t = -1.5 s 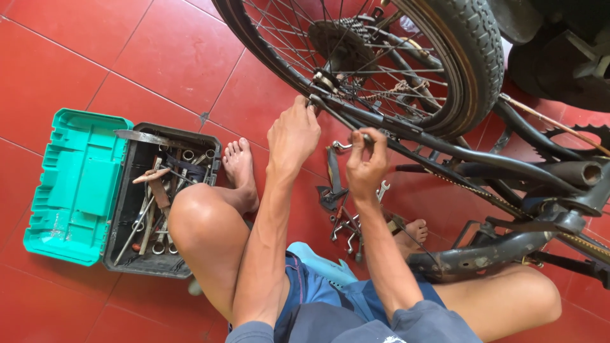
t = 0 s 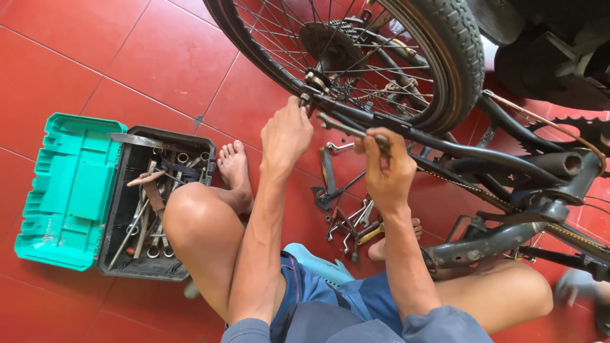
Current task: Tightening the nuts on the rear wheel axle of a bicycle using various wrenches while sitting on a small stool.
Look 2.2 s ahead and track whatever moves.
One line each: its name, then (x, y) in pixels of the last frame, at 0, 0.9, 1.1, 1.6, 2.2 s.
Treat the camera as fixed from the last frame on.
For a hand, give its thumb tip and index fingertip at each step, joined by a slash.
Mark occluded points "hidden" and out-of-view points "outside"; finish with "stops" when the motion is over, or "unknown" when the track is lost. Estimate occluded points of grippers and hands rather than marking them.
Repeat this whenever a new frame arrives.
steel wrench: (353, 131) (329, 119) (308, 116) (281, 127) (355, 123)
right hand: (364, 138)/(363, 133) (339, 132)/(340, 132) (300, 134)/(301, 131) (281, 156)/(282, 156) (367, 129)/(368, 123)

